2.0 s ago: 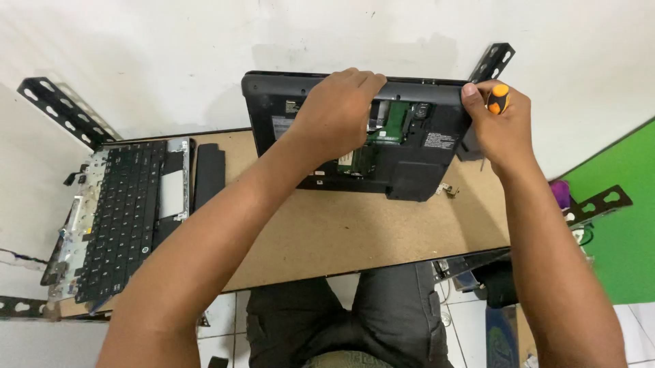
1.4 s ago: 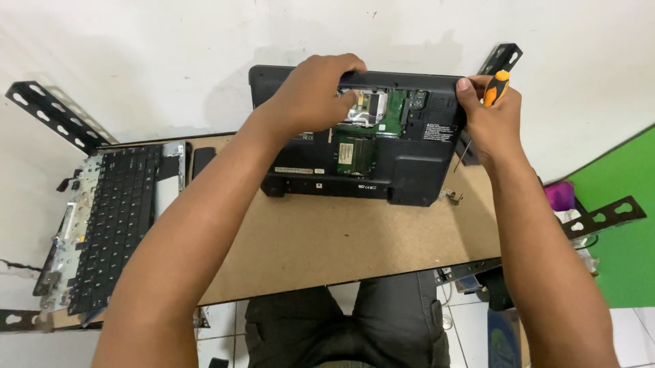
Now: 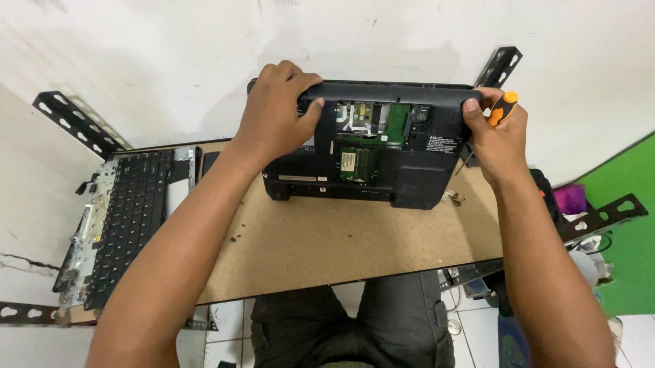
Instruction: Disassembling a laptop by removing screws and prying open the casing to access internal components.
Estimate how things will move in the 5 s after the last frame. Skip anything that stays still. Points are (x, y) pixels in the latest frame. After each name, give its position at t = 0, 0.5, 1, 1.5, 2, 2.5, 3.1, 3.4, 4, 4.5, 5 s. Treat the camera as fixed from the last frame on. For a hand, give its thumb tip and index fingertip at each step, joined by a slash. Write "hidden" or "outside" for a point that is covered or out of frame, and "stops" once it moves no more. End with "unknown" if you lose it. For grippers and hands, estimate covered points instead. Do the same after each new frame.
orange-handled screwdriver: (495, 118) (496, 119) (500, 121) (502, 125) (497, 120) (498, 121) (499, 119) (501, 122) (505, 126) (508, 130) (507, 131)
left hand: (321, 101)/(320, 78) (307, 100)/(316, 81) (308, 104)/(314, 82) (315, 121)/(311, 89) (320, 126)/(314, 84) (320, 127)/(313, 86) (304, 106)/(304, 79) (300, 105)/(303, 81) (286, 102)/(286, 82) (259, 101)/(251, 86) (260, 114)/(251, 90)
right hand: (469, 99)/(470, 96) (467, 101)/(467, 97) (467, 103)/(468, 101) (471, 110)/(471, 103) (470, 102)/(470, 94) (473, 114)/(466, 99) (469, 108)/(465, 97) (469, 110)/(469, 101) (473, 116)/(474, 104) stops

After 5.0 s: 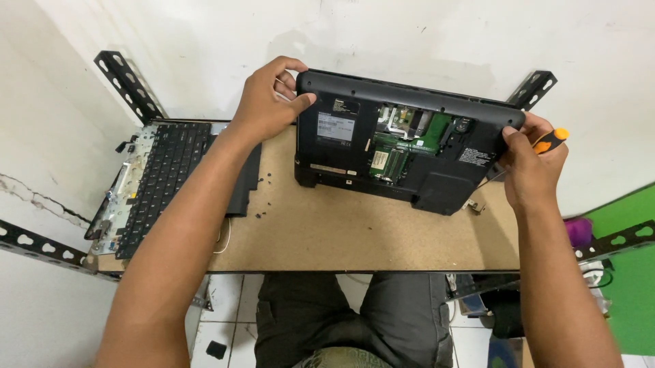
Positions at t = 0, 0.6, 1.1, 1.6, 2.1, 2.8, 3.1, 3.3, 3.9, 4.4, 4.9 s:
black Toshiba laptop: (399, 141) (398, 141) (398, 140) (397, 136) (397, 156) (391, 161) (393, 157) (389, 158) (381, 162) (385, 187) (358, 201)
orange-handled screwdriver: (540, 147) (535, 141) (527, 144) (522, 127) (560, 181) (487, 123) (462, 100) (460, 119) (456, 138) (446, 167) (411, 255)
left hand: (312, 98)/(307, 74) (313, 97)/(304, 72) (312, 97)/(303, 73) (319, 90)/(304, 80) (306, 124)/(282, 119) (301, 133)/(275, 127) (301, 127)/(280, 120) (300, 130)/(275, 130) (282, 144)/(292, 149) (293, 166)/(279, 172) (287, 216)/(270, 211)
right hand: (510, 132)/(516, 120) (505, 126)/(511, 114) (498, 128)/(508, 110) (491, 116)/(502, 105) (534, 152)/(531, 157) (442, 134)/(471, 141) (429, 121)/(429, 123) (455, 128)/(429, 128) (464, 153)/(436, 142) (406, 187)/(412, 188) (421, 227)/(386, 225)

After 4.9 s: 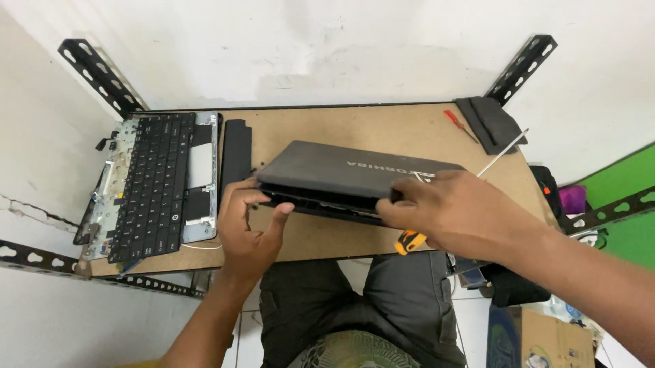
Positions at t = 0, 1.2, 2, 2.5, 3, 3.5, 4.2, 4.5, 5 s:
black Toshiba laptop: (360, 184) (384, 155) (382, 156) (386, 159) (390, 162) (392, 162) (397, 162) (390, 160) (388, 160)
orange-handled screwdriver: (420, 235) (420, 41) (469, 97) (499, 162) (501, 178) stops
left hand: (287, 205)/(268, 201) (312, 265)/(287, 263) (310, 271)/(289, 272) (308, 273)/(278, 262) (305, 267)/(311, 248) (307, 266)/(305, 252) (387, 276)/(385, 237) (438, 273)/(446, 235) (452, 272)/(492, 247)
right hand: (428, 205)/(392, 206) (427, 54)/(415, 53) (462, 80)/(451, 76) (503, 170)/(507, 155) (497, 198)/(500, 190) (451, 272)/(476, 229) (467, 266)/(496, 220) (457, 265)/(490, 222) (457, 265)/(494, 222)

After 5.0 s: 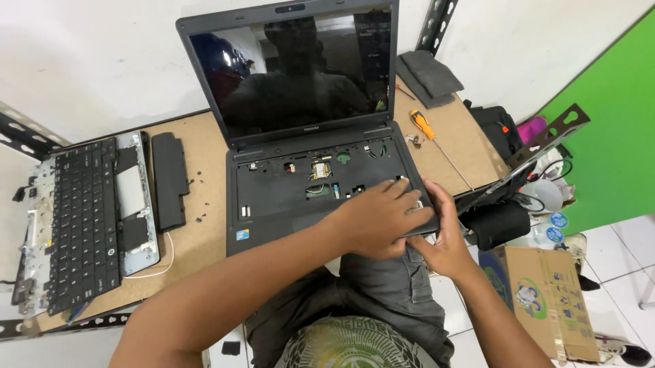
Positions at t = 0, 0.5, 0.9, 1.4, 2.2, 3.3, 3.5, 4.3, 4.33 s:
black Toshiba laptop: (315, 143) (314, 142) (314, 143) (317, 143) (319, 129) (321, 136) (322, 136) (317, 137) (316, 137)
left hand: (401, 240)/(433, 207) (414, 240)/(437, 215) (423, 236)/(437, 209) (427, 211)/(453, 197) (428, 177)/(449, 156) (314, 201)/(328, 180) (319, 193)/(320, 175) (323, 180)/(324, 166) (324, 181)/(325, 167)
right hand: (406, 232)/(431, 182) (419, 231)/(448, 184) (416, 229)/(444, 185) (414, 229)/(429, 190) (426, 196)/(407, 198) (413, 186)/(417, 176) (423, 180)/(411, 178) (425, 174)/(413, 178) (426, 173)/(413, 178)

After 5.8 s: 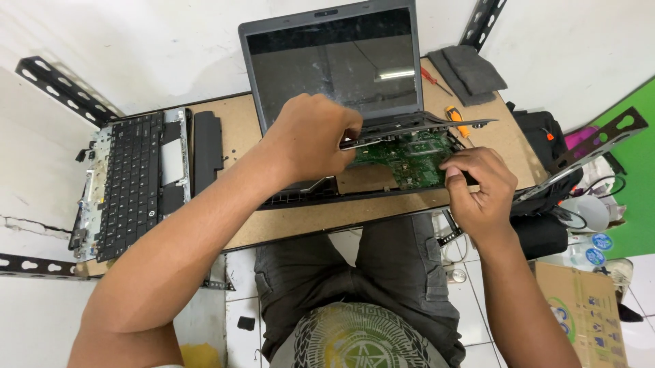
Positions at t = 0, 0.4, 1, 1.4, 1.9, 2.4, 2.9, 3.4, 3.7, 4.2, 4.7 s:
black Toshiba laptop: (353, 114) (348, 113) (341, 125) (340, 125) (345, 134) stops
left hand: (344, 147)/(342, 149) (346, 151)/(346, 146) (352, 187)/(356, 166) (353, 197)/(364, 168) (359, 228)/(378, 208) (361, 226)/(375, 211) (362, 225)/(371, 216) (363, 228)/(371, 218) (361, 230)/(368, 221) (361, 236)/(361, 229) (358, 241)/(374, 232)
right hand: (451, 162)/(440, 168) (452, 162)/(440, 168) (453, 174)/(453, 183) (486, 176)/(502, 184) (425, 137)/(437, 119) (407, 123)/(428, 115) (403, 120)/(426, 114) (403, 108)/(431, 111) (407, 105)/(432, 116) stops

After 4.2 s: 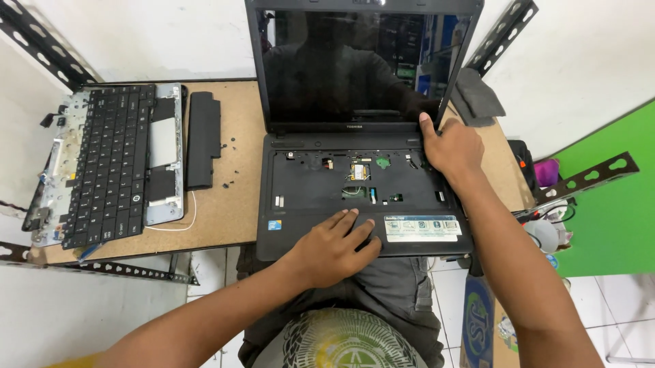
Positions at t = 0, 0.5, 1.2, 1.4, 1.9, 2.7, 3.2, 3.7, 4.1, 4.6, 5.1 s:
left hand: (375, 245)/(377, 238) (372, 250)/(390, 242) (365, 263)/(404, 253) (394, 253)/(413, 214) (399, 152)/(390, 142) (400, 148)/(395, 140) (403, 151)/(396, 144) (403, 147)/(395, 143) (403, 147)/(397, 138) (395, 151)/(389, 141) (394, 149)/(391, 149)
right hand: (423, 119)/(443, 137) (424, 120)/(443, 137) (423, 122)/(441, 139) (424, 123)/(442, 139) (425, 126)/(446, 141) (426, 128)/(445, 141) (429, 129)/(445, 143) (430, 136)/(445, 148) (434, 132)/(448, 143) (442, 134)/(442, 140) (468, 141)/(476, 142)

